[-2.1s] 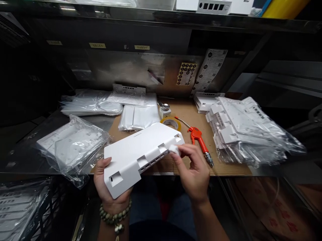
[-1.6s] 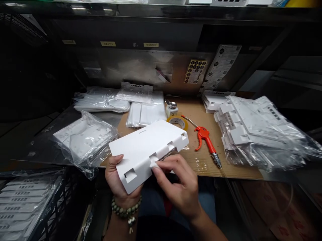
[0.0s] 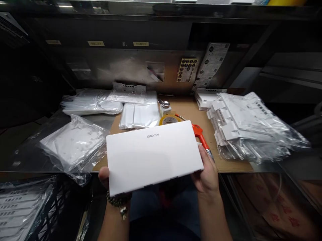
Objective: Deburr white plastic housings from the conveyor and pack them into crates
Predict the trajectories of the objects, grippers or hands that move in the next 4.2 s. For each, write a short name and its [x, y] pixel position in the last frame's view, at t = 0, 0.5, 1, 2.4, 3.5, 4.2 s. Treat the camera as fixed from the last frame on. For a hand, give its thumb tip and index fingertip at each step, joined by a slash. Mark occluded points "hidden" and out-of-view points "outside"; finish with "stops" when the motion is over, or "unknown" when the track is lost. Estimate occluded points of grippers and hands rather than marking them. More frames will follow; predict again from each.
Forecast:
white plastic housing: [153, 157] [144, 156] [163, 159] [142, 141] [141, 152] [153, 162]
small white wipe: [193, 159] [213, 145] [202, 148] [130, 179] [195, 131] [193, 125]
left hand: [96, 165]/[116, 145] [112, 153]/[118, 146] [132, 168]/[140, 163] [123, 136]/[126, 124] [105, 149]/[120, 143] [126, 158]/[126, 138]
right hand: [198, 144]/[192, 142] [214, 146]/[212, 145] [205, 146]/[196, 149] [136, 182]/[132, 179] [198, 134]/[196, 131] [196, 125]/[194, 123]

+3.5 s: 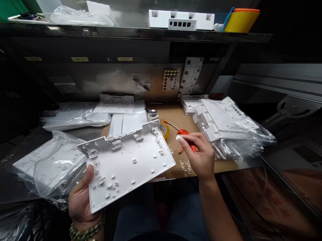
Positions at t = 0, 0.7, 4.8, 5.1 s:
white plastic housing: [128, 164] [141, 173] [102, 214] [147, 181]
small white wipe: [179, 138] [176, 132] hidden hidden
left hand: [90, 165]/[105, 158] [112, 172]/[113, 151] [66, 236]/[79, 206] [120, 174]/[129, 168]
right hand: [181, 140]/[180, 137] [178, 132]/[177, 130] [182, 133]/[190, 129] [176, 167]/[166, 165]

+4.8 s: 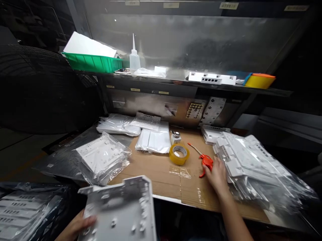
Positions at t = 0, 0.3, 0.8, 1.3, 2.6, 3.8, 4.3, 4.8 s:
white plastic housing: [121, 213] [168, 193] [208, 183] [208, 185] [200, 185] [167, 181] [176, 177] [184, 173]
left hand: [99, 216]/[104, 198] [151, 177]/[154, 176] [156, 147]/[159, 142] [156, 142]/[153, 139] [153, 134]/[152, 135] [171, 149]/[168, 147] unknown
right hand: [203, 159]/[210, 157] [196, 189]/[185, 185] [241, 193]/[224, 185] [235, 194]/[223, 187] [225, 192]/[217, 188] [197, 172]/[188, 171] unknown

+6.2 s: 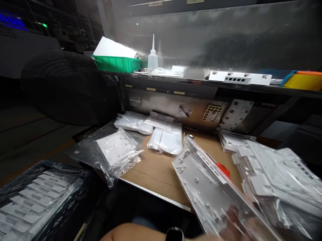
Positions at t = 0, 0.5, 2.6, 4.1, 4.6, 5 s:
white plastic housing: [214, 191] [167, 178] hidden [114, 144] stops
white plastic housing: hidden hidden hidden [178, 180] [198, 189] [193, 184]
clear plastic bag: [214, 191] [166, 176] hidden [114, 150] stops
left hand: outside/[260, 219] [161, 178]/[164, 168] unknown
right hand: [221, 218]/[220, 203] [171, 222]/[166, 214] unknown

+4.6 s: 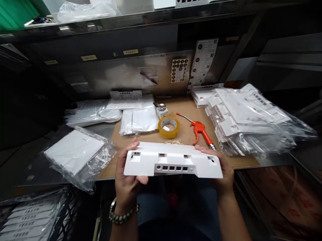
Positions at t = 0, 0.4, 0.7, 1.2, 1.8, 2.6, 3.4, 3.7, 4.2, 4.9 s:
white plastic housing: [172, 161] [167, 158] [164, 156] [158, 157] [158, 159] [161, 160] [164, 158] [163, 158] [96, 173] [91, 177]
small white wipe: hidden hidden hidden hidden hidden hidden hidden hidden [159, 130] [162, 114]
left hand: [148, 179]/[137, 146] [118, 156]/[138, 147] [120, 167]/[125, 146] [118, 170]/[127, 150] [114, 181]/[119, 149] [121, 166]/[129, 151] [128, 165]/[135, 161] [115, 167]/[136, 164] [58, 180]/[69, 174] [47, 189]/[41, 174]
right hand: [201, 161]/[202, 152] [207, 167]/[205, 158] [213, 163]/[200, 153] [204, 169]/[196, 156] [205, 170]/[198, 156] [205, 171]/[199, 158] [198, 159]/[197, 148] [198, 161]/[198, 153] [170, 147]/[162, 138] [163, 129]/[167, 127]

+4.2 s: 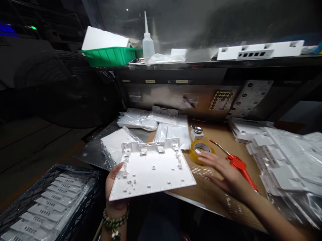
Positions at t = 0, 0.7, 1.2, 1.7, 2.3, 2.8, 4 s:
white plastic housing: [152, 171] [137, 172] [153, 163] [161, 154] [169, 156] [172, 158] [156, 168]
small white wipe: [198, 152] [199, 137] [200, 130] [188, 135] [161, 183] [162, 188] [204, 176]
left hand: [127, 164]/[138, 163] [112, 168]/[112, 156] [132, 157]/[138, 146] [141, 147]/[147, 140] [158, 151]/[166, 143] [156, 152]/[162, 144] [135, 163]/[133, 150]
right hand: [207, 173]/[201, 160] [196, 151]/[200, 151] [201, 128]/[200, 129] [188, 134]/[188, 134] [165, 188]/[162, 185] [167, 191]/[164, 189] [210, 181]/[205, 177]

